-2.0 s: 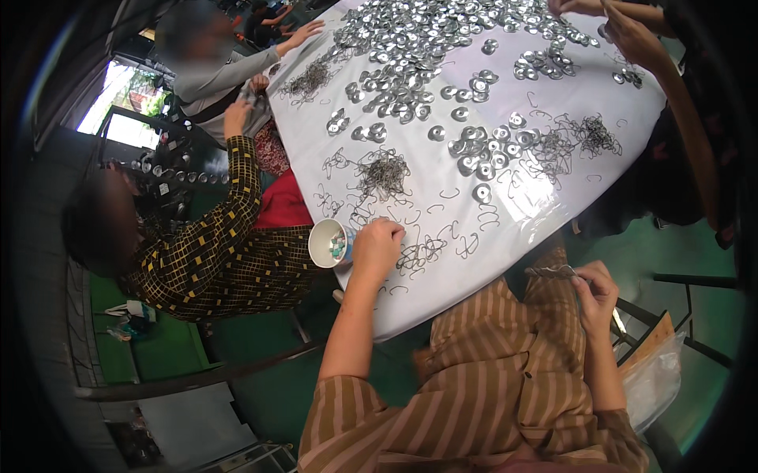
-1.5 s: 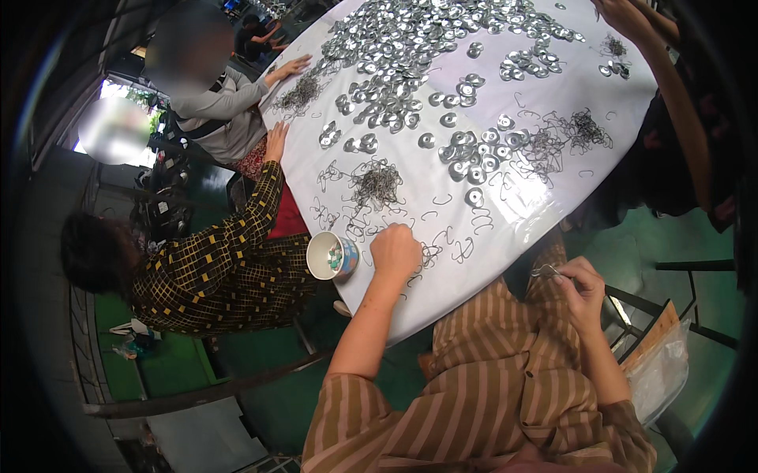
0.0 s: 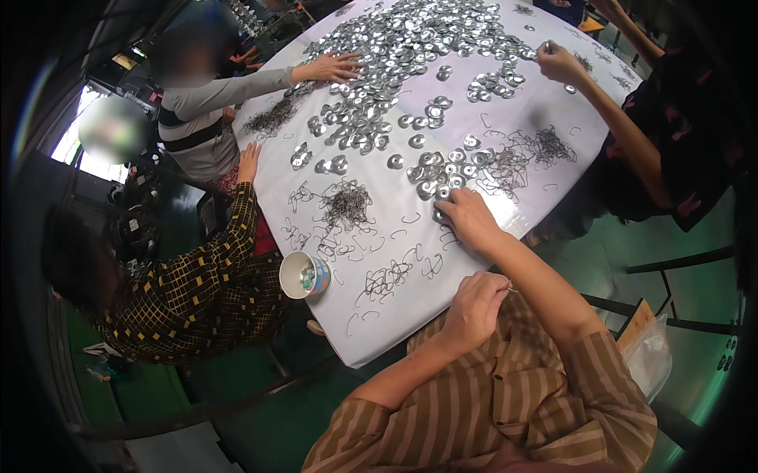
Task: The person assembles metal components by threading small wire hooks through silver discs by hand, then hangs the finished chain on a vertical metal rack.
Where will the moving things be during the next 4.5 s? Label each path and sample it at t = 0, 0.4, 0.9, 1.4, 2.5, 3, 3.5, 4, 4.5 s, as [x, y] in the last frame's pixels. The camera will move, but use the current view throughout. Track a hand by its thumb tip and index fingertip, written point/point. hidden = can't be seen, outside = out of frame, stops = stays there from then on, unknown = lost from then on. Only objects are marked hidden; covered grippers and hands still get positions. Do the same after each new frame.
chain of silver discs and wire hooks: [507, 286] [497, 279] [500, 267] [510, 272] [509, 273] [500, 279] stops
silver disc: [441, 214] [484, 239] [506, 260] hidden hidden hidden hidden hidden hidden
left hand: [499, 291]/[504, 286] [489, 281]/[491, 277] [496, 282]/[494, 278] [363, 280]/[363, 282] [381, 259]/[378, 258] [491, 280]/[485, 278] [497, 274]/[494, 273] [500, 283]/[499, 278] [501, 284]/[499, 280]
right hand: [445, 221]/[439, 206] [492, 239]/[494, 239] [511, 268]/[513, 267] [523, 276]/[527, 273] [519, 280]/[522, 276] [511, 286]/[513, 280] [512, 286]/[514, 278] [483, 210]/[482, 196] [480, 196]/[484, 193]

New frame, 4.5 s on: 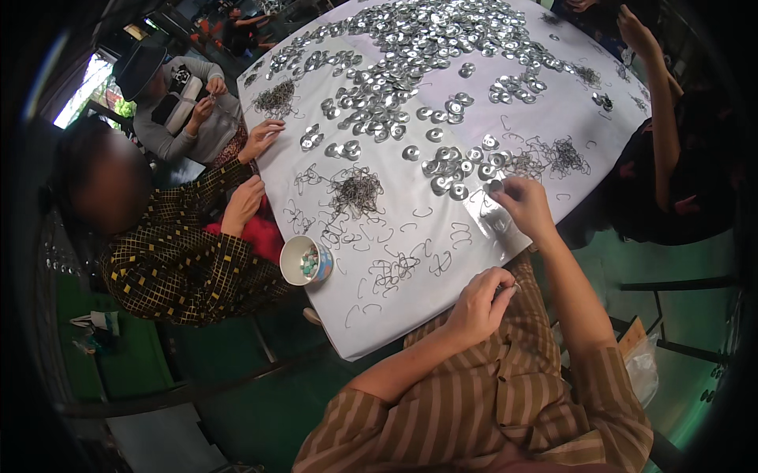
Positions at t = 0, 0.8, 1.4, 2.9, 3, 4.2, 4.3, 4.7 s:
chain of silver discs and wire hooks: [512, 285] [515, 277] [510, 278] [507, 284] [507, 283] [513, 260] [512, 259] [513, 271]
left hand: [509, 288]/[507, 283] [508, 289]/[508, 281] [380, 274]/[375, 274] [498, 277]/[500, 269] [496, 277]/[499, 270] [507, 277]/[506, 272] [507, 279]/[506, 273] [455, 268]/[454, 265]
right hand: [493, 197]/[496, 194] [521, 274]/[522, 270] [519, 283]/[517, 272] [512, 291]/[521, 267] [514, 288]/[522, 265] [519, 266]/[517, 259] [519, 267]/[516, 259] [526, 275]/[525, 269]

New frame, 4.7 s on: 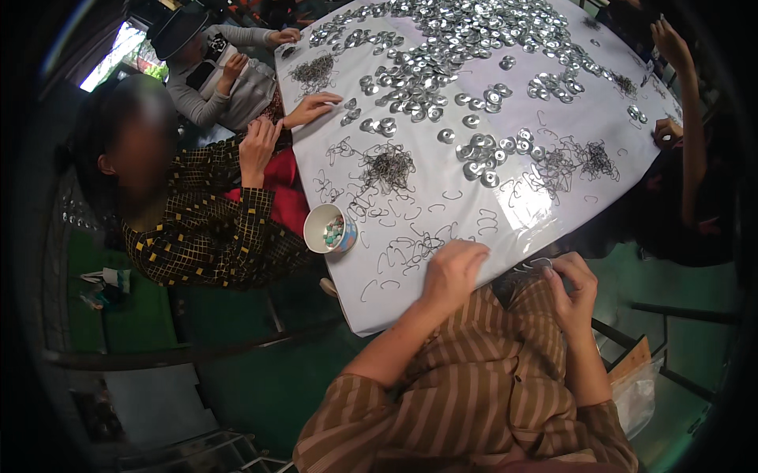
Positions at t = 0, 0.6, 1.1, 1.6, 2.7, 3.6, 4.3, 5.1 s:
chain of silver discs and wire hooks: [535, 265] [536, 266] [532, 271] [537, 266] [535, 267] [538, 271] [534, 269] [521, 277]
silver disc: hidden hidden hidden hidden [545, 199] [542, 269] hidden hidden
left hand: [479, 254]/[479, 251] [389, 241]/[389, 241] [519, 276]/[515, 273] [528, 267]/[524, 264] [525, 270]/[529, 266] [524, 283]/[525, 278] [403, 248]/[403, 248] [512, 274]/[510, 270]
right hand: [547, 271]/[547, 265] [549, 273]/[549, 267] [541, 279]/[540, 272] [541, 274]/[543, 269] [552, 196]/[550, 204] [544, 277]/[549, 268] [542, 278]/[543, 269] [528, 288]/[526, 273]

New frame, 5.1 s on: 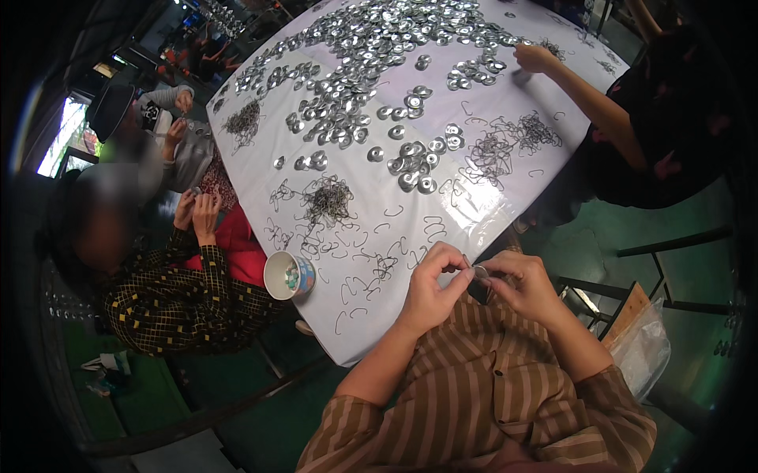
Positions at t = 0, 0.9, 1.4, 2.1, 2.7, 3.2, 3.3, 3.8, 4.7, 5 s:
chain of silver discs and wire hooks: [478, 273] [483, 278] [484, 263] [495, 258] [503, 254] [507, 255] [507, 255] [508, 254] [504, 257] [501, 258]
silver disc: [426, 184] [443, 194] [484, 250] hidden hidden hidden hidden hidden hidden hidden
small cluster of wire hooks: [381, 267] [381, 267] [381, 267] [381, 267] [381, 267] [381, 267] [381, 267] [381, 267] [382, 268] [413, 241]
left hand: [468, 273]/[465, 269] [474, 283]/[475, 278] [481, 273]/[477, 269] [405, 266]/[404, 262] [360, 277]/[358, 276] [341, 286]/[338, 284] [346, 287]/[344, 284] [336, 284]/[336, 278] [392, 286]/[356, 268] [436, 249]/[400, 222]
right hand: [489, 282]/[483, 268] [444, 197]/[445, 185] [491, 254]/[492, 253] unknown

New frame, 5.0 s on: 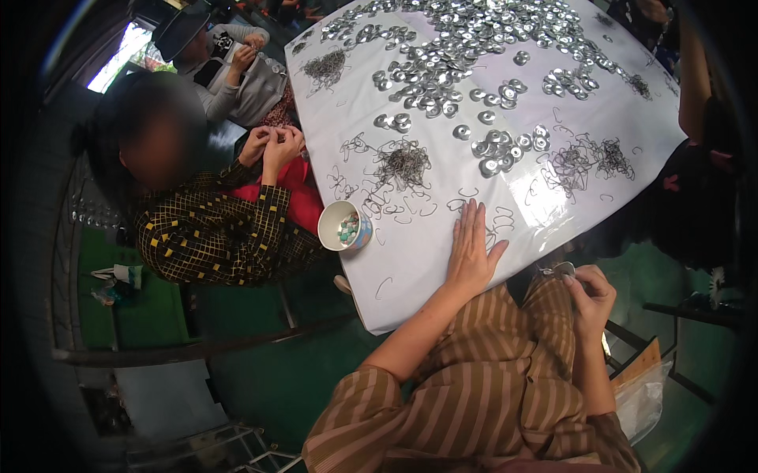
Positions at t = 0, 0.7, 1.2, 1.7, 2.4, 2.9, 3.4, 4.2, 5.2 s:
left hand: [498, 241]/[472, 205] [433, 175]/[413, 154] [396, 173]/[393, 160] [446, 210]/[452, 204] [435, 180]/[433, 180] [424, 188]/[424, 185] [434, 185]/[432, 183] [545, 271]/[542, 268] [550, 282]/[551, 277]
right hand: [566, 280]/[571, 277] [570, 276]/[574, 273] [571, 277]/[574, 272] [566, 281]/[569, 276] [562, 284]/[566, 277] [558, 283]/[561, 278] [558, 283]/[561, 278] [558, 276]/[559, 270] [553, 180]/[559, 172]

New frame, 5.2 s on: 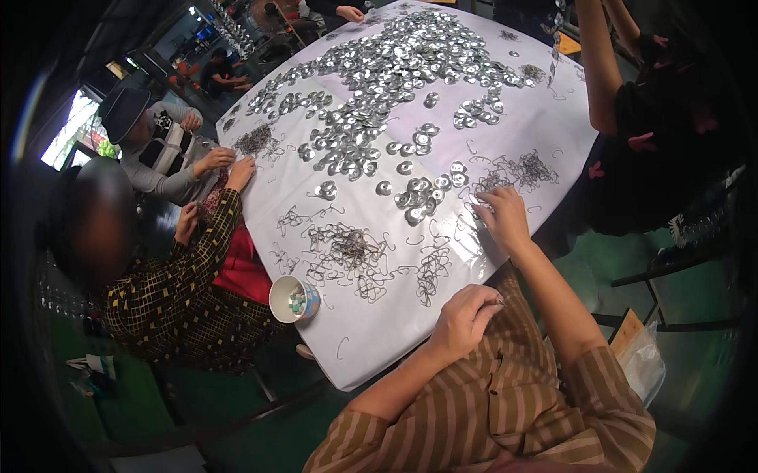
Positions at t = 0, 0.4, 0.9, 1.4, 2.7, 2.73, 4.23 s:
chain of silver discs and wire hooks: [499, 304] [496, 301] [486, 281] [484, 290] [488, 293] [487, 292] [481, 293]
silver disc: hidden [468, 174] [483, 268] [484, 279] hidden hidden hidden
left hand: [493, 304]/[492, 299] [492, 303]/[489, 298] [483, 288]/[476, 286] [484, 296]/[475, 294] [399, 263]/[400, 263] [398, 262]/[399, 262] [474, 296]/[474, 290]
right hand: [476, 209]/[481, 201] [467, 178]/[472, 177] [491, 275]/[491, 270] [491, 287]/[490, 282] [498, 299]/[498, 292] [498, 300]/[497, 292] [438, 203]/[439, 200]

